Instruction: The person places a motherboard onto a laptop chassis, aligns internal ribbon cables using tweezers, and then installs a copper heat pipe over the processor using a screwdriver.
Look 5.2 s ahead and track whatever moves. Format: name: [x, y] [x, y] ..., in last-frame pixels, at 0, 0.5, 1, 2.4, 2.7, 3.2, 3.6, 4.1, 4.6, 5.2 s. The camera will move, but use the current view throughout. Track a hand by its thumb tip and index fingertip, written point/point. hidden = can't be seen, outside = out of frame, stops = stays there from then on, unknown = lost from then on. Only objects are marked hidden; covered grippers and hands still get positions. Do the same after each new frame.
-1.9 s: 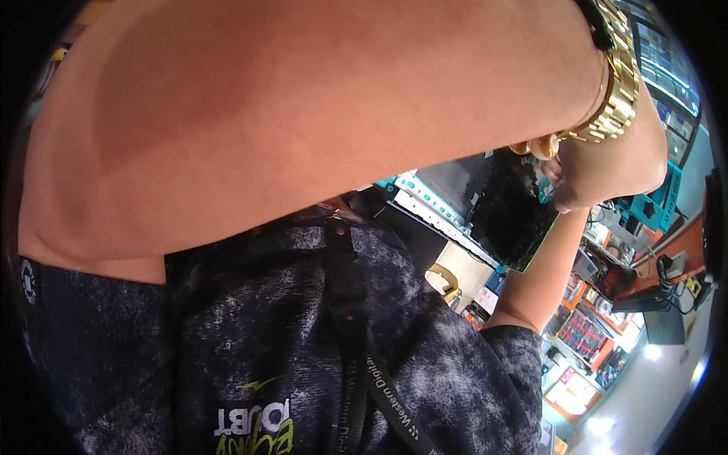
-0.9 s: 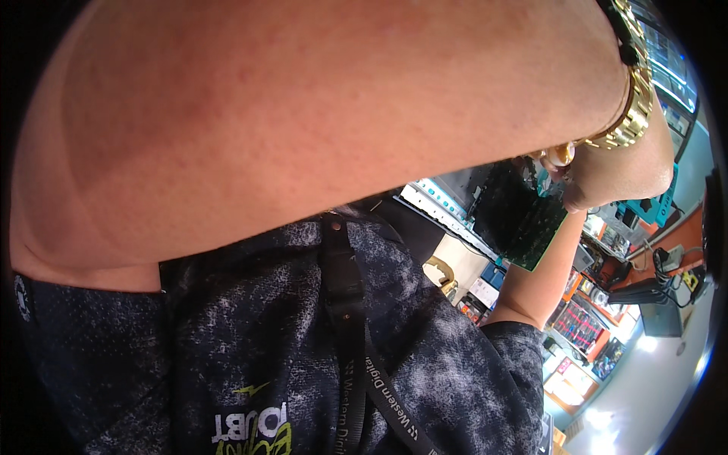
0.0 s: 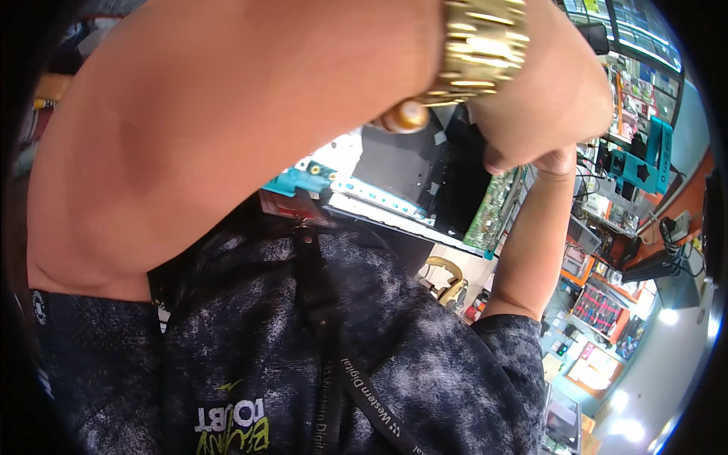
green laptop motherboard: [496, 199] [474, 196] [469, 190] [452, 201] stops
metal tweezers: hidden hidden [530, 106] [484, 127] [490, 129] [476, 122] [475, 120] [487, 127] [492, 125] [487, 135]
left hand: [464, 138]/[515, 126] [447, 130]/[497, 119] [419, 118]/[459, 96] [352, 161]/[438, 103] [351, 161]/[429, 109] [355, 157]/[431, 105] [384, 150]/[447, 86] [397, 129]/[460, 77] [404, 143]/[460, 74] [393, 145]/[445, 70]
right hand: [531, 122]/[519, 108] [517, 125]/[498, 112] [508, 123]/[487, 105] [486, 134]/[492, 123] [495, 146]/[497, 133] [463, 146]/[480, 130] [459, 140]/[482, 129] [480, 142]/[495, 129] [497, 135]/[498, 131] [486, 144]/[494, 138]

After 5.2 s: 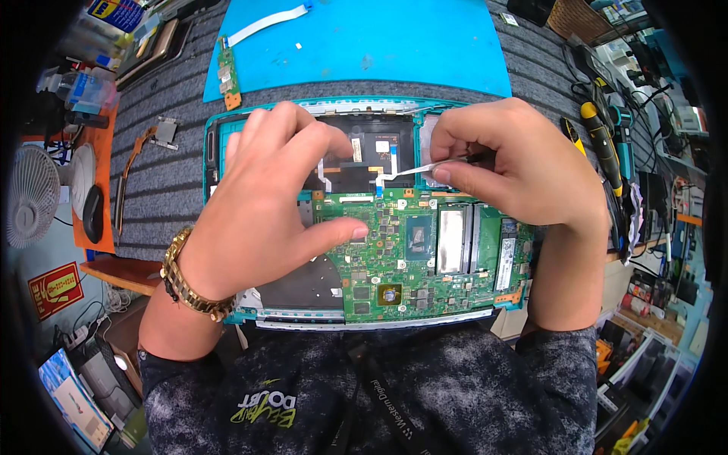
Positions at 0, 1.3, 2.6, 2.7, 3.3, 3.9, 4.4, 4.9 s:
metal tweezers: [438, 166] [429, 174] [431, 177] [431, 177] [422, 211] [422, 214] stops
left hand: [346, 231]/[338, 156] [348, 233]/[355, 169] [347, 239]/[376, 189] stops
right hand: [441, 175]/[449, 163] [427, 177]/[435, 163] [437, 177]/[445, 166] [436, 179]/[444, 168] [436, 221]/[400, 206] [441, 223]/[400, 209] [439, 219]/[390, 203] [436, 228]/[394, 209]

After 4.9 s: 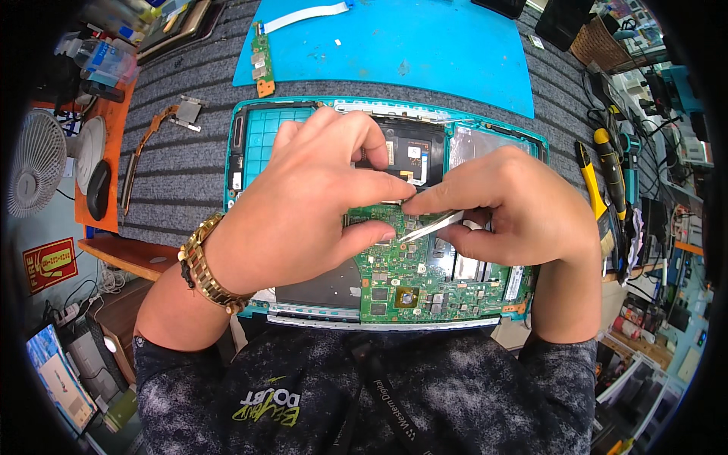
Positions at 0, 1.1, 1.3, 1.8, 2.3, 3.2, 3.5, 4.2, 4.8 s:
metal tweezers: [440, 224] [445, 221] [443, 227] [447, 237] [459, 178] [439, 197] [437, 199] [432, 202] [431, 190]
left hand: [370, 237]/[401, 195] [374, 238]/[401, 197] [374, 237]/[402, 196] [378, 239]/[396, 168] [373, 235]/[385, 181] [376, 230]/[377, 191] [378, 231]/[384, 184] [378, 183]/[367, 175] [376, 189]/[367, 179]
right hand: [455, 235]/[418, 214] [465, 228]/[418, 208] [463, 230]/[416, 207] [468, 243]/[411, 217] [455, 204]/[436, 180] [421, 206]/[415, 189] [424, 202]/[414, 191] [419, 200]/[414, 184] [428, 199]/[412, 181]

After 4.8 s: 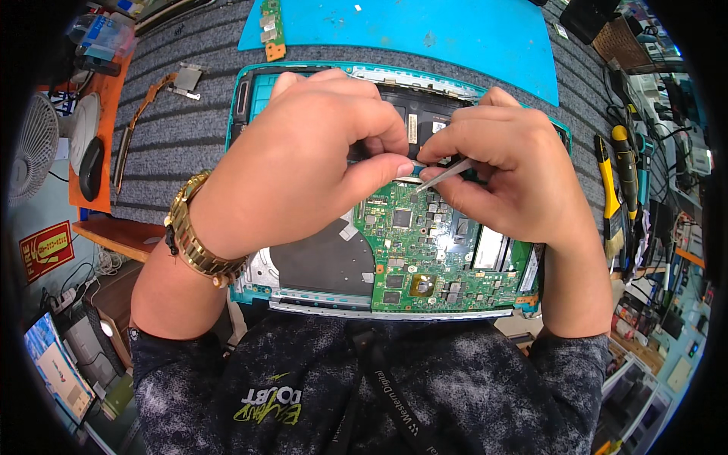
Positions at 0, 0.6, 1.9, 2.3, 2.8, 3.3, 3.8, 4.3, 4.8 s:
metal tweezers: [453, 171] [446, 167] [447, 164] [446, 164] [439, 192] [438, 196] [437, 197] [434, 192] [429, 191]
wide black ribbon cable with blue tip: [414, 168] [413, 169] [409, 170] [410, 170] [406, 170] [399, 170] stops
left hand: [394, 167]/[385, 155] [390, 166]/[384, 155] [382, 160]/[377, 154] [385, 165]/[380, 154] [380, 159]/[380, 153] [364, 176]/[382, 158] [367, 178]/[381, 157] stops
right hand: [447, 181]/[434, 160] [444, 177]/[435, 164] [442, 177]/[435, 164] [441, 176]/[431, 164] [442, 191]/[429, 177] [437, 191]/[424, 180] [427, 189]/[422, 181] [437, 190]/[426, 182] [433, 191]/[419, 177]

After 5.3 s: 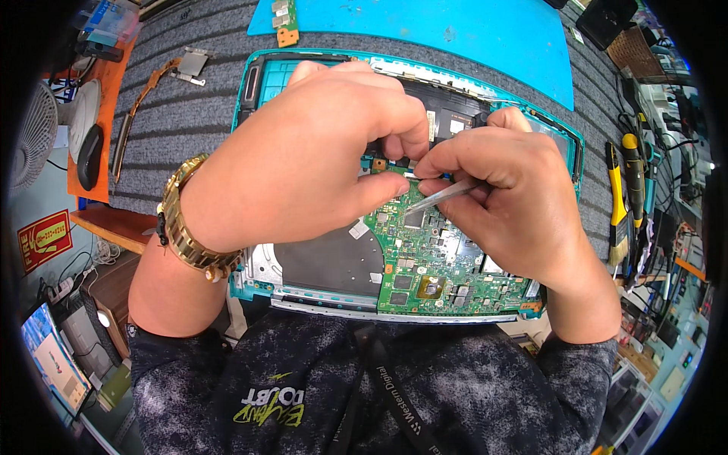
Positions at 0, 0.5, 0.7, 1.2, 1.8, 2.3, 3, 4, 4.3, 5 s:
metal tweezers: [447, 192] [443, 190] [444, 191] [446, 193] [458, 200] [451, 193] [452, 194] [463, 158] [458, 158] [452, 152]
right hand: [446, 196]/[432, 179] [447, 191]/[435, 180] [448, 193]/[434, 181] [446, 194]/[435, 180] [446, 193]/[442, 177] [451, 192]/[442, 178] [449, 193]/[431, 177] [446, 182]/[455, 165] [442, 183]/[457, 165] [437, 185]/[460, 156]

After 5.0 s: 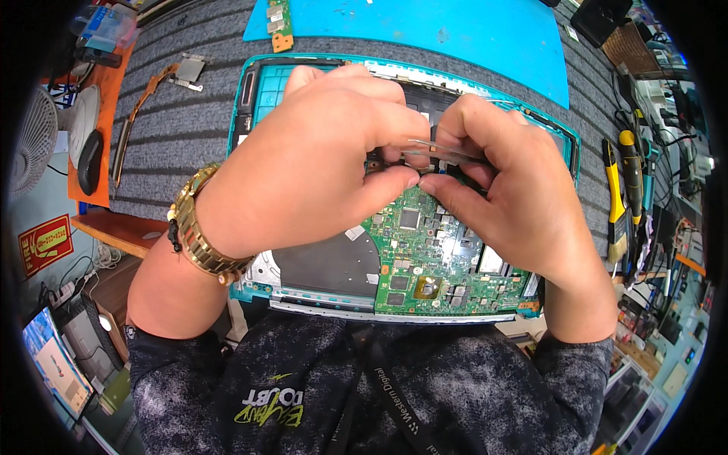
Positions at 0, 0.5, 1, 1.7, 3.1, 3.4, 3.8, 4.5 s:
metal tweezers: [446, 152] [446, 150] [453, 154] [438, 140] [431, 148] [430, 149] [431, 147] [442, 154]
left hand: [386, 175]/[402, 159] [376, 163]/[398, 157] [368, 56]/[355, 78] [355, 196]/[364, 128] [356, 196]/[365, 139] [359, 196]/[365, 137] [358, 195]/[363, 139] [358, 197]/[359, 146]
right hand: [432, 185]/[453, 156] [432, 184]/[452, 155] [437, 185]/[446, 159] [466, 141]/[454, 127] [478, 163]/[450, 140] [474, 165]/[444, 143] [473, 166]/[445, 142] [468, 164]/[458, 136]

